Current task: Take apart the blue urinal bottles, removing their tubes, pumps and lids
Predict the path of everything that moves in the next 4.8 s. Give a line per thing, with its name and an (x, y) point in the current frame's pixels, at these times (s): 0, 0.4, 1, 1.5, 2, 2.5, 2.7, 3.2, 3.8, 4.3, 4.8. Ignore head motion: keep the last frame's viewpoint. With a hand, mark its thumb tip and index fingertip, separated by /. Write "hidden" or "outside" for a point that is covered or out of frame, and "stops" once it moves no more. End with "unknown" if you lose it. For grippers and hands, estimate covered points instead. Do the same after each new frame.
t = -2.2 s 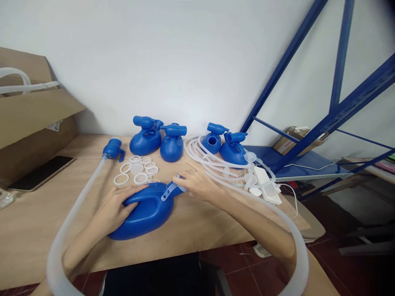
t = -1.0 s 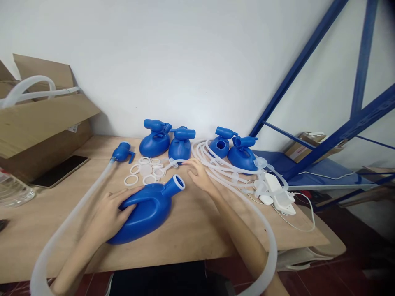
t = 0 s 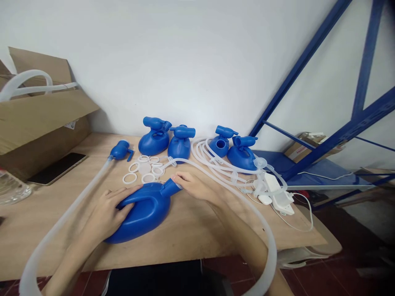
blue urinal bottle: (142, 213) (142, 214) (145, 214) (132, 211) (116, 217) (133, 220) (162, 206) (203, 202) (216, 198) (205, 174) (205, 174)
long translucent tube: (46, 240) (46, 240) (46, 240) (46, 240) (46, 240) (15, 236) (19, 238) (54, 196) (45, 180) (66, 169) (91, 144)
white plastic ring: (177, 182) (177, 180) (175, 176) (191, 164) (154, 162) hidden hidden hidden hidden hidden hidden
blue funnel cup with hook: (120, 150) (120, 150) (120, 150) (120, 150) (120, 150) (120, 150) (120, 150) (120, 150) (119, 131) (178, 140) (186, 137)
translucent lid with strap: hidden hidden hidden hidden hidden hidden hidden hidden hidden (204, 140) (212, 138)
white plastic ring: hidden hidden hidden hidden hidden hidden hidden hidden hidden (202, 140) (210, 138)
left hand: (134, 198)/(140, 187) (135, 199)/(141, 187) (133, 201)/(138, 188) (118, 199)/(125, 186) (107, 206)/(113, 191) (129, 210)/(130, 193) (158, 195)/(154, 183) (145, 159)/(143, 156) (111, 133)/(106, 131) (154, 138)/(159, 134) (164, 137)/(163, 152)
right hand: (170, 175)/(177, 184) (171, 174)/(178, 182) (168, 170)/(174, 180) (186, 151)/(191, 163) (155, 165)/(153, 159) (186, 162)/(184, 161) (203, 148)/(200, 149) (196, 178)/(200, 174) (202, 174)/(198, 167) (187, 143)/(193, 125) (195, 140)/(200, 129)

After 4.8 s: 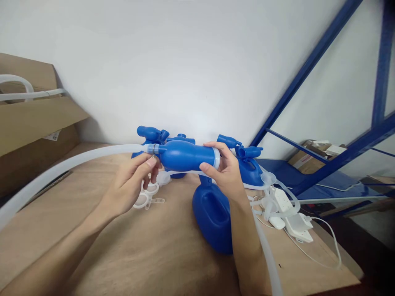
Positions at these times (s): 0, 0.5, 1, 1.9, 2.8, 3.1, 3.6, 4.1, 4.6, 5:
long translucent tube: (43, 178) (33, 199) (28, 211) (43, 202) (244, 230) stops
blue funnel cup with hook: (185, 156) (181, 154) (182, 158) (196, 174) (174, 189) (159, 181) (120, 161) (125, 170) (128, 172) (133, 174)
translucent lid with strap: (218, 159) (213, 161) (213, 163) (229, 166) (205, 179) (208, 165) (162, 175) hidden hidden hidden
white plastic ring: (215, 159) (210, 162) (210, 163) (225, 166) (196, 173) (189, 175) (146, 154) (148, 168) (151, 171) (158, 172)
left hand: (156, 158)/(155, 177) (147, 155)/(136, 169) (149, 163)/(146, 152) (155, 169)/(145, 175) (174, 202)/(178, 170) (164, 198)/(166, 168) (127, 176)/(125, 153) (122, 181)/(127, 163) (124, 181)/(133, 158) (129, 186)/(139, 159)
right hand: (197, 162)/(202, 145) (191, 167)/(199, 148) (197, 167)/(198, 149) (217, 159)/(222, 148) (204, 164)/(200, 172) (210, 151)/(209, 156) (155, 171)/(159, 160) (147, 165)/(150, 169) (150, 165)/(154, 174) (153, 161)/(161, 170)

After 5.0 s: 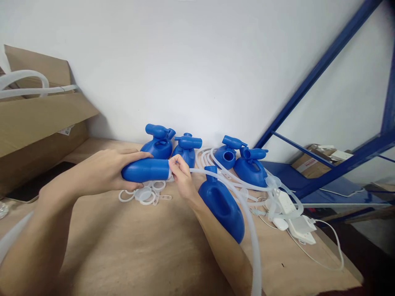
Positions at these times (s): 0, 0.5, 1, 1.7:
blue funnel cup with hook: (145, 170) (120, 159) (120, 152) (206, 174)
white plastic ring: (170, 169) (175, 166) (150, 181) hidden
left hand: (142, 182)/(151, 156) (119, 167)/(124, 144) (124, 162)/(116, 146) (206, 189)/(203, 160)
right hand: (167, 159)/(173, 168) (162, 166)/(168, 168) (152, 187)/(146, 184) (223, 205)/(227, 190)

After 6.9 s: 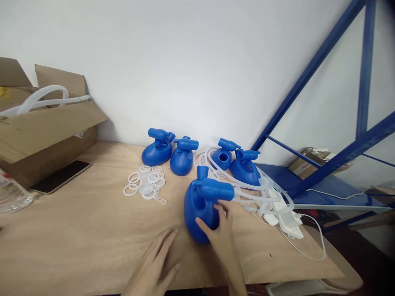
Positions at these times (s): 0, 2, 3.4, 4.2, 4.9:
blue urinal bottle: (201, 214) (126, 150) stops
blue funnel cup with hook: (215, 191) (124, 132) stops
blue urinal bottle: (245, 172) (248, 164) (199, 217) (200, 220) (202, 226)
blue funnel cup with hook: (248, 155) (254, 146) (199, 182) (202, 183) (204, 187)
white plastic ring: hidden hidden (163, 174) (185, 184) (186, 191)
left hand: (172, 261)/(177, 231) (123, 152)/(109, 144) (165, 177)/(162, 181) (184, 192)/(189, 174) (174, 196)/(189, 204)
right hand: (200, 216)/(209, 207) (257, 156)/(260, 158) (199, 193)/(211, 171) (197, 192)/(206, 178) (196, 198)/(202, 182)

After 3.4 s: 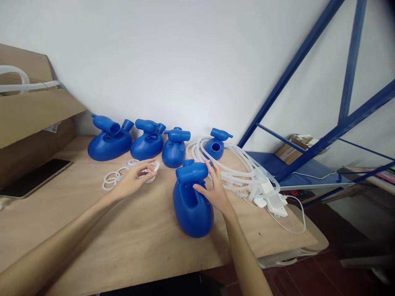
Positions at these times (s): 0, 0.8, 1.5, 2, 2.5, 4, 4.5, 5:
blue urinal bottle: (193, 209) (194, 211) (196, 217) (197, 222) (206, 209) (208, 205) (210, 207) (207, 202)
blue funnel cup with hook: (193, 173) (195, 174) (197, 178) (192, 183) (199, 179) (194, 190) (198, 201) (195, 194)
white plastic ring: (154, 168) (178, 177) (179, 183) (176, 193) (188, 191) (190, 212) (201, 232) (197, 230)
white plastic ring: hidden hidden hidden hidden hidden (168, 186) (165, 204) hidden
left hand: (157, 171)/(154, 174) (177, 184)/(181, 166) (167, 189)/(183, 197) (164, 187)/(165, 171) (147, 181)/(148, 177) (169, 191)/(173, 180) (162, 227)/(166, 233) (162, 245)/(174, 228)
right hand: (193, 184)/(204, 161) (190, 184)/(199, 168) (190, 190)/(196, 172) (193, 199)/(201, 163) (201, 189)/(209, 162) (197, 199)/(193, 167) (194, 209)/(184, 173) (194, 208)/(185, 172)

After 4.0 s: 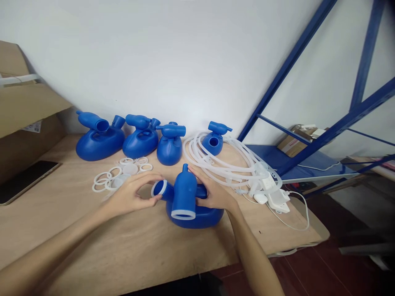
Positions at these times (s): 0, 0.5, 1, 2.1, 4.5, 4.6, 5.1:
blue urinal bottle: (201, 210) (203, 212) (200, 208) (199, 219) (156, 192) (159, 193) (182, 204)
blue funnel cup with hook: (185, 194) (187, 211) (186, 209) (181, 205) (203, 142) (211, 140) (219, 137)
white plastic ring: (183, 215) (194, 237) (190, 236) (175, 226) hidden (200, 140) (211, 122)
white plastic ring: (159, 188) (157, 206) hidden hidden hidden hidden hidden
left hand: (160, 193)/(164, 181) (153, 232)/(158, 238) (152, 253)/(166, 232) (173, 178)/(179, 176) (140, 190)/(150, 166) (139, 192)/(150, 175) (178, 189)/(182, 179)
right hand: (192, 200)/(186, 165) (188, 211)/(177, 173) (188, 210)/(177, 171) (181, 205)/(180, 178) (203, 142)/(205, 147) (211, 136)/(210, 144) (227, 131)/(216, 140)

